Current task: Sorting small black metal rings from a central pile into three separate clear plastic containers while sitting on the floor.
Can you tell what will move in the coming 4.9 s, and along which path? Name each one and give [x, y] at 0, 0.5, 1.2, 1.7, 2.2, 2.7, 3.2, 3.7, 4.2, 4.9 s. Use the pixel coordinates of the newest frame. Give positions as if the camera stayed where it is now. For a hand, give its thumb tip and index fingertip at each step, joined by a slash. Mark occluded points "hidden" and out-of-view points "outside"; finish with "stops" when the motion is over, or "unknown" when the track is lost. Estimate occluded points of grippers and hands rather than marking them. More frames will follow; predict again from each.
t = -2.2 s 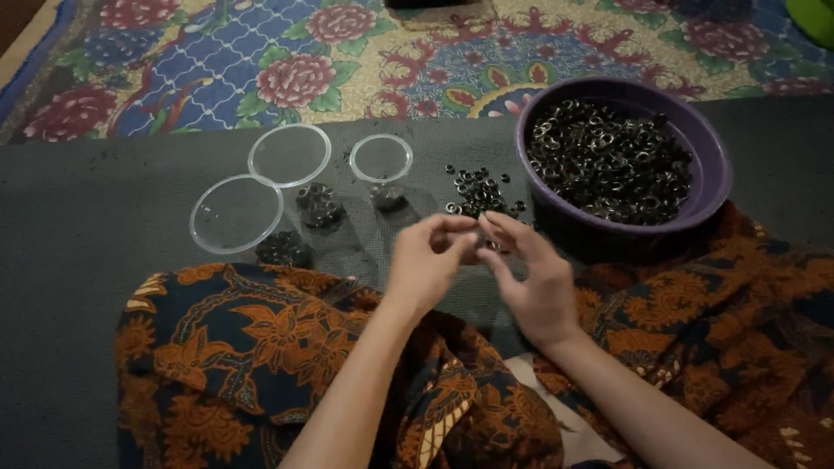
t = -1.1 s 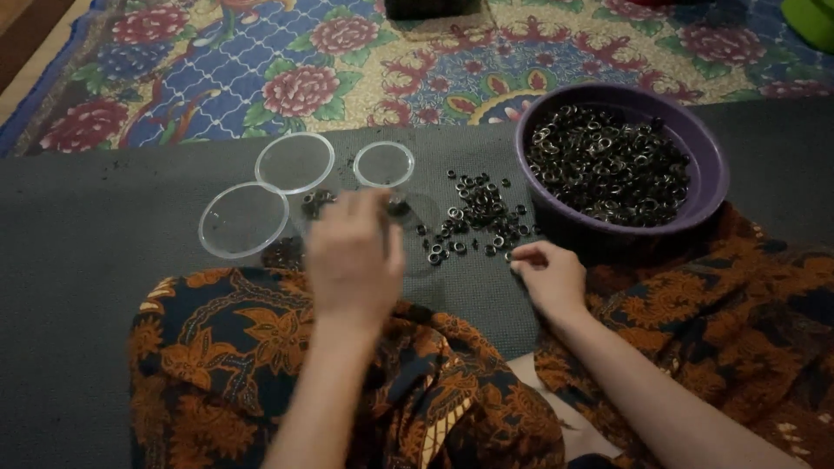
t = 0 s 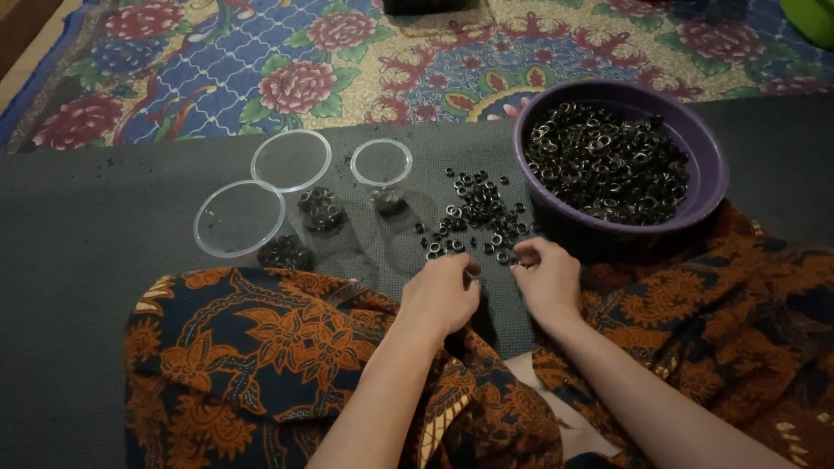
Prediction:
small black metal ring: [515, 261] [491, 242] [492, 244] [486, 244] [485, 246] [230, 166] hidden hidden hidden hidden
left hand: [471, 283]/[474, 273] [476, 249]/[471, 263] [308, 116]/[329, 140] [477, 248]/[472, 248] [478, 257]/[480, 258] [225, 179]/[221, 157] [375, 210]/[383, 189] [467, 249]/[474, 254] [345, 175]/[354, 177] [460, 239]/[458, 233]
right hand: [516, 268]/[515, 253] [493, 251]/[495, 241] [492, 254]/[492, 237] [492, 246]/[503, 222] [491, 245]/[497, 229] [500, 266]/[497, 238] [483, 259]/[488, 250] [473, 261]/[487, 219] [492, 270]/[494, 264] [493, 248]/[499, 242]

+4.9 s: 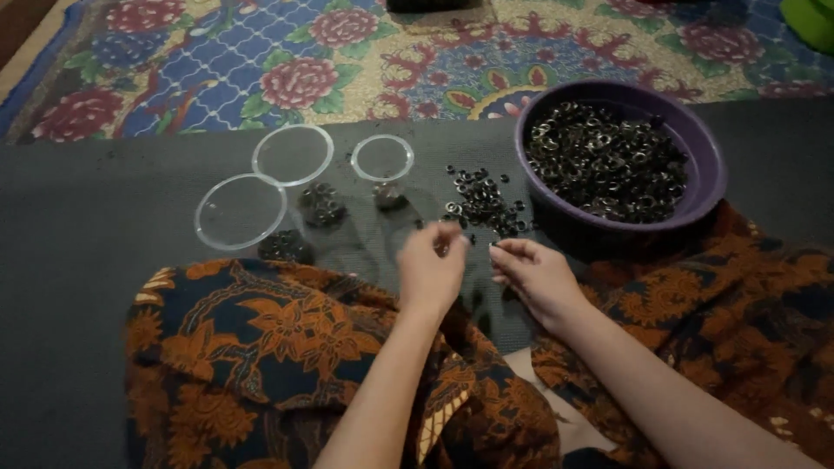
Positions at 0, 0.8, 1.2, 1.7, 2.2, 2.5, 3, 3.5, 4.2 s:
small black metal ring: [494, 244] [483, 249] [482, 250] [485, 251] [487, 253] [492, 247] [491, 246] [485, 259] [492, 250]
left hand: [463, 240]/[461, 234] [479, 252]/[479, 253] [479, 246]/[481, 252] [481, 251]/[478, 255] [486, 247]/[481, 251] [354, 175]/[355, 180] [380, 188]/[382, 177] [460, 216]/[464, 224] [486, 252]/[487, 248]

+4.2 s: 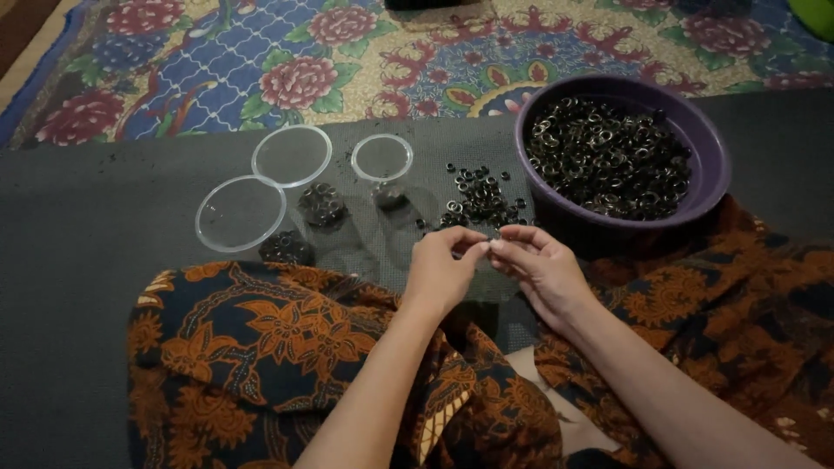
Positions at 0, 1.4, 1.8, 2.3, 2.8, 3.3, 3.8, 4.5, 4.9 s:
small black metal ring: hidden hidden [508, 239] [486, 239] [477, 244] [465, 244] hidden hidden [223, 178]
small black metal ring: hidden hidden hidden hidden hidden [489, 247] [494, 243] [520, 242] [508, 240]
left hand: [484, 248]/[485, 243] [441, 207]/[443, 205] [315, 146]/[269, 132] [489, 247]/[485, 232] [475, 239]/[473, 238] [461, 225]/[460, 234] [510, 269]/[504, 266] [362, 138]/[359, 146] [217, 197]/[210, 175]
right hand: [493, 245]/[503, 230] [502, 252]/[505, 251] [507, 243]/[511, 238] [490, 244]/[486, 239] [507, 233]/[488, 237] [496, 250]/[494, 239] [493, 248]/[495, 238] [529, 244]/[533, 234] [518, 243]/[517, 238]

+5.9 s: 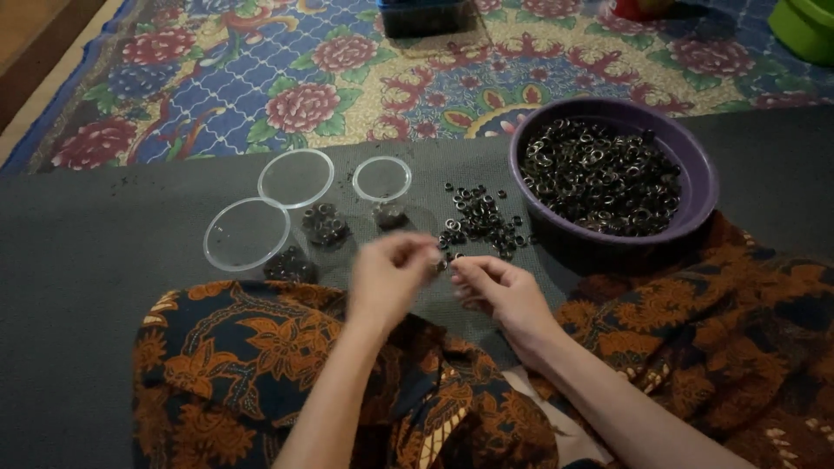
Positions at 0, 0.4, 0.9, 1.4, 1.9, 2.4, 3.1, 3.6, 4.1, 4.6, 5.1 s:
small black metal ring: hidden hidden hidden [464, 257] [492, 262] [503, 253] [499, 256] [484, 260] [486, 251] hidden hidden
left hand: [435, 256]/[436, 248] [297, 166]/[293, 142] [420, 270]/[430, 257] [422, 264]/[433, 263] [455, 260]/[454, 257] [451, 278]/[435, 269] [463, 268]/[453, 262] [479, 269]/[480, 257] [483, 250]/[479, 257] [399, 207]/[391, 204] [250, 208]/[241, 204]
right hand: [459, 266]/[453, 267] [455, 281]/[443, 246] [459, 268]/[453, 261] [469, 272]/[473, 273] [494, 263]/[492, 251] [516, 251]/[501, 240] [506, 257]/[498, 244] [489, 261]/[486, 254] [489, 253]/[489, 251] [468, 283]/[468, 262] [467, 290]/[471, 286]

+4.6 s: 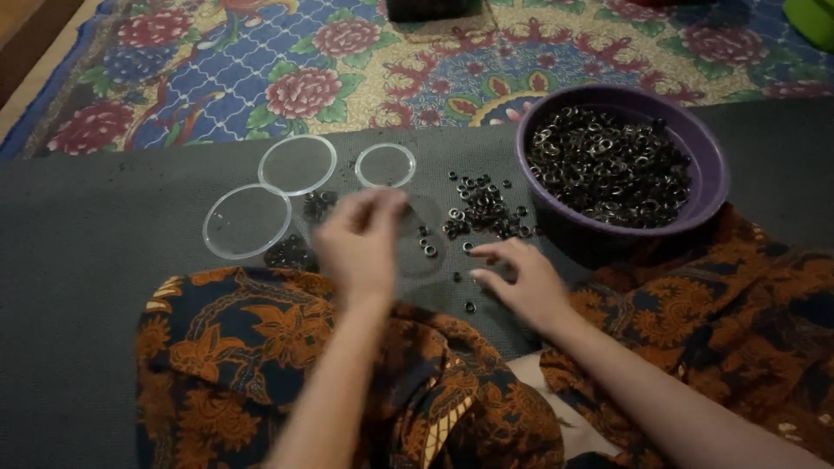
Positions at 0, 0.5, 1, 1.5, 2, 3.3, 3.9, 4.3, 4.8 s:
pile of small black metal rings: [483, 210] [483, 210] [483, 210] [483, 210] [483, 207] [507, 202] [504, 273] stops
left hand: [406, 197]/[398, 193] [254, 194]/[245, 191] [451, 241]/[448, 251] [328, 170]/[334, 183] [346, 199]/[347, 184] [457, 263]/[469, 246] [444, 280]/[467, 278] [447, 284]/[470, 273] [463, 283]/[472, 273]
right hand: [473, 276]/[473, 254] [472, 282]/[476, 278] [471, 265]/[472, 255] [494, 260]/[503, 231] [487, 237]/[500, 194] [482, 252]/[476, 243] [529, 280]/[520, 262] [539, 271]/[528, 260] [511, 298]/[507, 285]

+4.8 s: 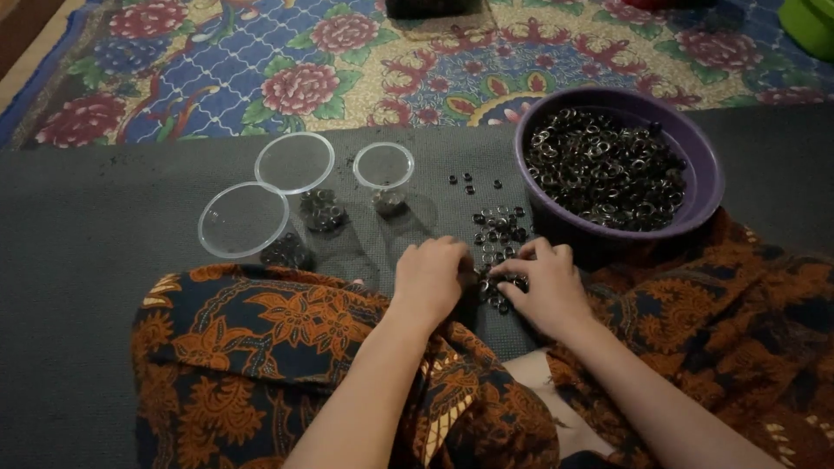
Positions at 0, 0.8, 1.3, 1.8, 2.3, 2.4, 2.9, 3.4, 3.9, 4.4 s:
small black metal ring: hidden hidden hidden hidden [475, 279] [475, 279] [490, 249] [511, 241] [502, 238] hidden
left hand: [458, 274]/[466, 264] [441, 261]/[439, 263] [462, 281]/[459, 266] [459, 283]/[457, 273] [443, 272]/[446, 279] [447, 272]/[448, 273] [478, 249]/[484, 251] [478, 264]/[475, 253] [466, 239]/[467, 241] [401, 178]/[396, 163]
right hand: [505, 290]/[501, 277] [518, 273]/[513, 262] [516, 271]/[512, 264] [520, 272]/[516, 266] [484, 281]/[480, 274] [484, 282]/[481, 278] [495, 254]/[496, 249] [517, 241]/[518, 240] [506, 240]/[505, 236] [490, 269]/[493, 259]

